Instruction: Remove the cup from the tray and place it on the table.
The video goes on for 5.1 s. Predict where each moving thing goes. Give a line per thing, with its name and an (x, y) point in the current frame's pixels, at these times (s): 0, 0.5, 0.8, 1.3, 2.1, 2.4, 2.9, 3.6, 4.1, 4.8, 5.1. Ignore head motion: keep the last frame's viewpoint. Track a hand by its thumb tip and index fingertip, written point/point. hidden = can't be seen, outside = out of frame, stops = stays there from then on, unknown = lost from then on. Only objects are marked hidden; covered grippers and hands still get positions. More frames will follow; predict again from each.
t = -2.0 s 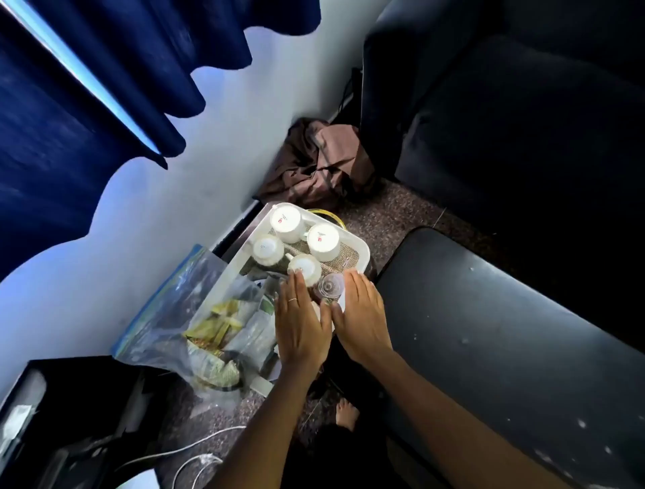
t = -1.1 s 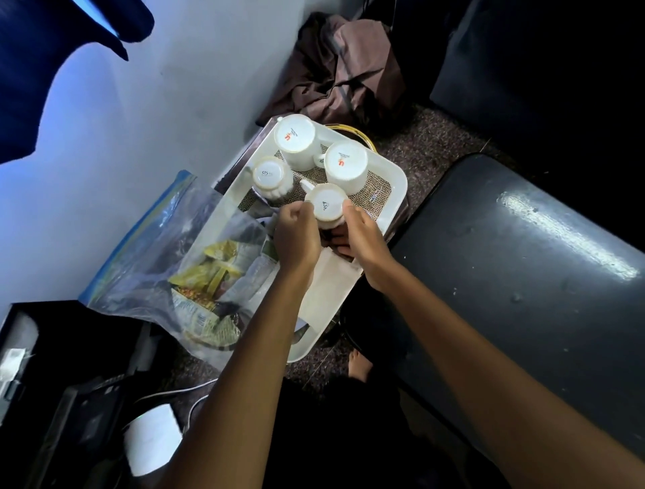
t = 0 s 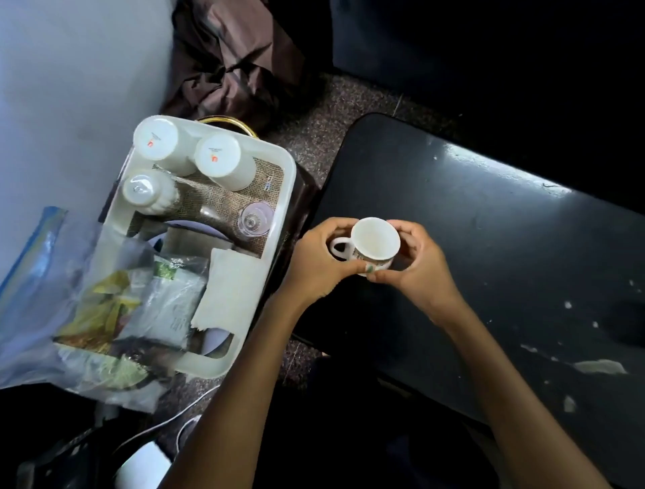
white teacup with gold pattern: (373, 245) (417, 223) (426, 209) (436, 184) (439, 177) stops
white teacup with gold pattern: (149, 192) (149, 192) (149, 192) (149, 192) (149, 192) (149, 192) (149, 192) (149, 189) (167, 193) (369, 217) (446, 259)
left hand: (371, 267)/(360, 225) (411, 241)/(407, 201) (426, 230)/(418, 186) (436, 203)/(430, 155) (439, 205)/(407, 151) (407, 213)/(390, 183) (233, 202)/(217, 171) (161, 210)/(144, 195) (130, 199)/(155, 197) (353, 226)/(351, 204) (454, 261)/(431, 236)
right hand: (364, 279)/(384, 228) (407, 244)/(431, 206) (421, 233)/(439, 198) (427, 208)/(447, 178) (430, 209)/(470, 171) (430, 228)/(448, 203) (278, 210)/(270, 201) (168, 214)/(163, 181) (190, 197)/(176, 171) (388, 228)/(391, 205) (465, 284)/(468, 234)

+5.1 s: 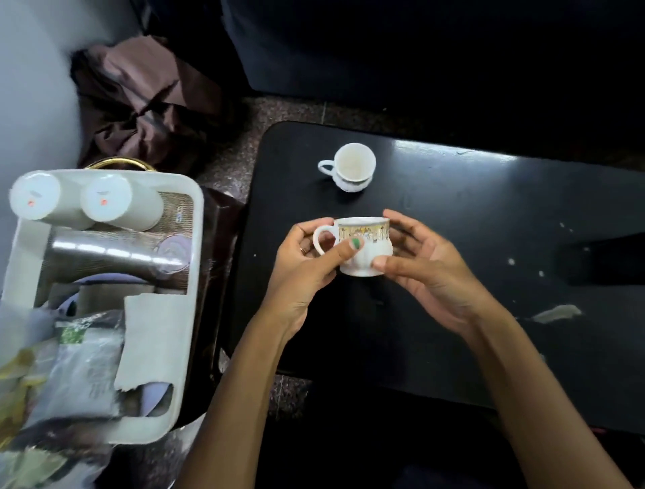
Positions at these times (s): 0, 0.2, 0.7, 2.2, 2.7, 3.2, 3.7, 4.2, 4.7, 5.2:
white teacup with gold pattern: (362, 245) (393, 248) (421, 220) (441, 183) stops
white mug with red logo on base: (121, 202) (121, 202) (121, 202) (121, 202) (121, 202) (121, 202) (120, 200) (135, 199) (256, 215) (337, 246)
left hand: (360, 245)/(341, 225) (399, 263)/(378, 218) (428, 240)/(417, 198) (457, 218)/(429, 182) (375, 230)/(377, 214) (163, 235)/(157, 211) (123, 228)/(130, 218) (103, 237)/(123, 219) (206, 208)/(240, 219) (331, 265)/(331, 218)
right hand: (378, 265)/(380, 214) (398, 279)/(414, 216) (414, 244)/(434, 202) (449, 230)/(458, 179) (410, 251)/(407, 223) (224, 233)/(211, 206) (141, 223)/(142, 184) (158, 204)/(145, 182) (275, 210)/(282, 193) (340, 287)/(338, 232)

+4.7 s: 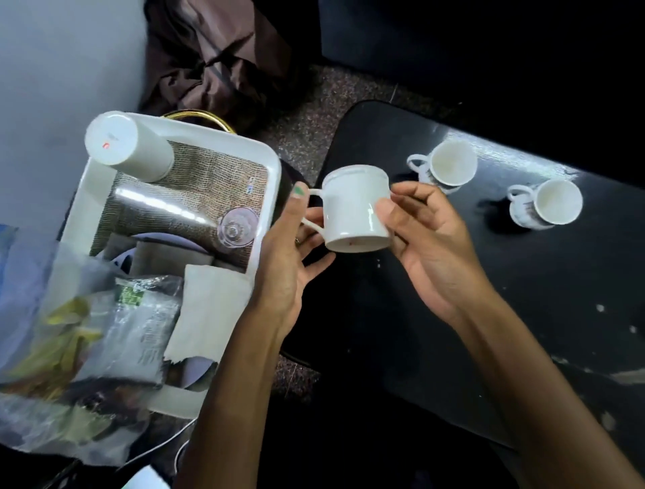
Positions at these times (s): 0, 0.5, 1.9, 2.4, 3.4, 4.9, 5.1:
white mug with red logo on base: (356, 209) (433, 260) (419, 238) stops
white mug with red logo on base: (127, 145) (127, 145) (127, 145) (127, 145) (128, 151) (552, 288) (560, 309)
left hand: (304, 191)/(336, 210) (425, 281)/(431, 226) (393, 270)/(374, 207) (300, 242)/(295, 211) (148, 182)/(128, 166) (517, 304)/(521, 257) (551, 331)/(548, 274)
right hand: (386, 210)/(390, 189) (432, 309)/(432, 242) (413, 282)/(453, 235) (337, 262)/(337, 235) (164, 199)/(155, 139) (555, 336)/(567, 256) (520, 345)/(560, 268)

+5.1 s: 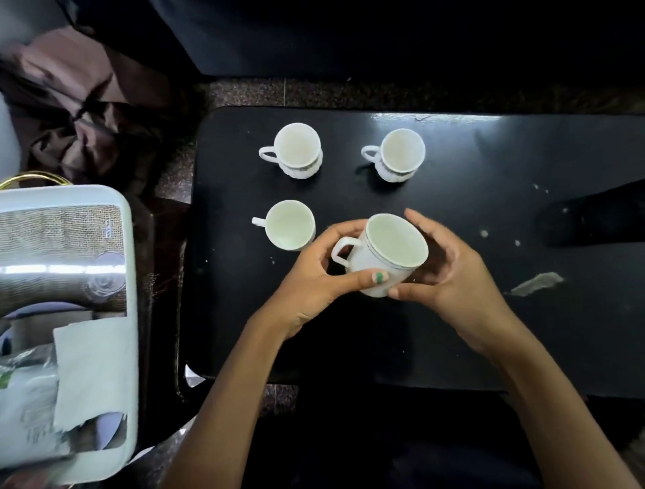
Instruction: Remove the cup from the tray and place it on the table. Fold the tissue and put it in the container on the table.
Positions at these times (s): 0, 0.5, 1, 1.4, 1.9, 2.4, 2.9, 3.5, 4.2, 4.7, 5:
white mug with red logo on base: (388, 254) (397, 235) (391, 230) (392, 231) (391, 231) (389, 229) stops
left hand: (386, 277)/(378, 224) (389, 264)/(384, 211) (383, 260)/(346, 212) (379, 265)/(344, 222) (269, 245)/(282, 253) (292, 233)/(291, 237) (287, 236)/(288, 243) (258, 316)/(251, 291) (101, 407)/(85, 385) (111, 396)/(103, 375) (110, 396)/(101, 375)
right hand: (384, 297)/(400, 213) (388, 262)/(407, 216) (381, 261)/(402, 212) (384, 261)/(404, 218) (375, 261)/(401, 214) (373, 256)/(398, 211) (373, 259)/(411, 207) (301, 301)/(302, 276) (104, 338)/(118, 308) (118, 332)/(133, 315) (103, 344)/(112, 333)

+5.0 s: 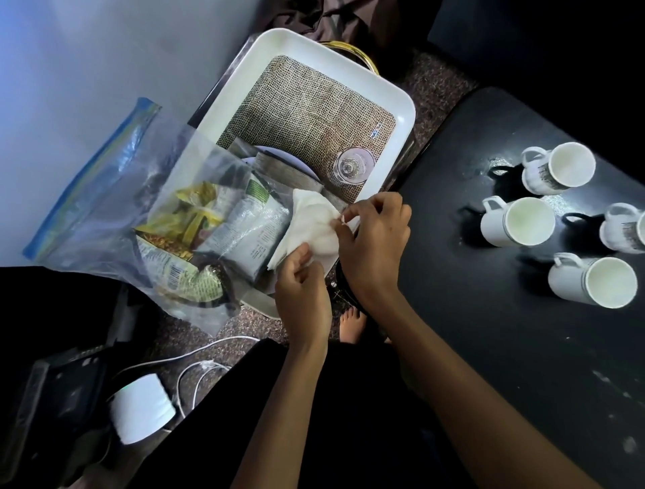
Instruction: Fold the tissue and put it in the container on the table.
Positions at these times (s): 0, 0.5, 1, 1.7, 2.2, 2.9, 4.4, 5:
white tissue paper: (310, 228) (313, 226) (394, 216) (515, 300) (533, 316) (524, 315) (569, 307) outside
left hand: (313, 263)/(309, 241) (300, 254)/(297, 235) (393, 209)/(347, 142) (523, 289)/(530, 282) (522, 328)/(537, 302) (504, 320)/(520, 305) (576, 288)/(574, 284) outside
right hand: (336, 221)/(345, 217) (331, 224)/(348, 209) (412, 211)/(422, 196) (534, 311)/(542, 290) (545, 338)/(561, 316) (554, 336)/(567, 323) (622, 325)/(629, 317) outside

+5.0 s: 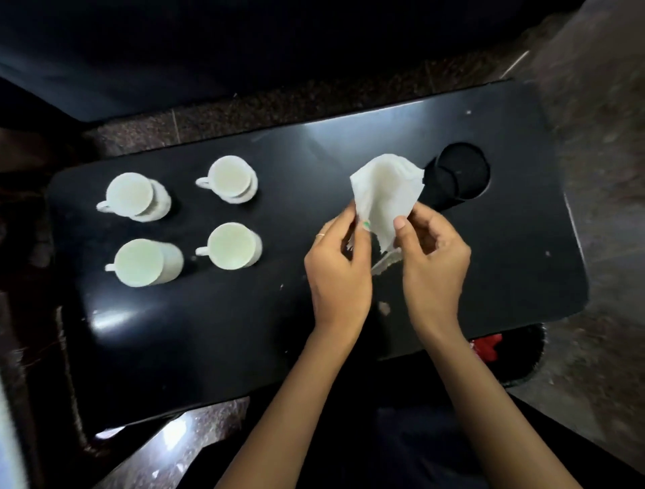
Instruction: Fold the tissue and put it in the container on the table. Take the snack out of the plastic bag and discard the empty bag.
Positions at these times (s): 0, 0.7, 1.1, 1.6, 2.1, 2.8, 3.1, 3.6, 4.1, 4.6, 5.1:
white tissue paper: (386, 196) (465, 158) (456, 172) (441, 171) (441, 171) (323, 169) (321, 167) (317, 168) (317, 168) hidden hidden
black cylindrical container: (453, 176) (453, 176) (453, 176) (453, 176) (425, 184) (318, 185) (315, 184) (310, 184) (310, 184) hidden hidden
left hand: (359, 224)/(354, 199) (463, 181)/(449, 150) (453, 195)/(431, 143) (443, 197)/(419, 164) (423, 216)/(402, 174) (318, 230)/(288, 182) (316, 238)/(286, 186) (305, 236)/(282, 211) (158, 333)/(132, 303) outside outside
right hand: (403, 218)/(403, 198) (488, 190)/(493, 160) (476, 205)/(491, 176) (486, 190)/(500, 163) (481, 168)/(442, 163) (361, 179)/(339, 173) (355, 182)/(340, 174) (333, 237)/(335, 218) (181, 289)/(164, 257) outside outside

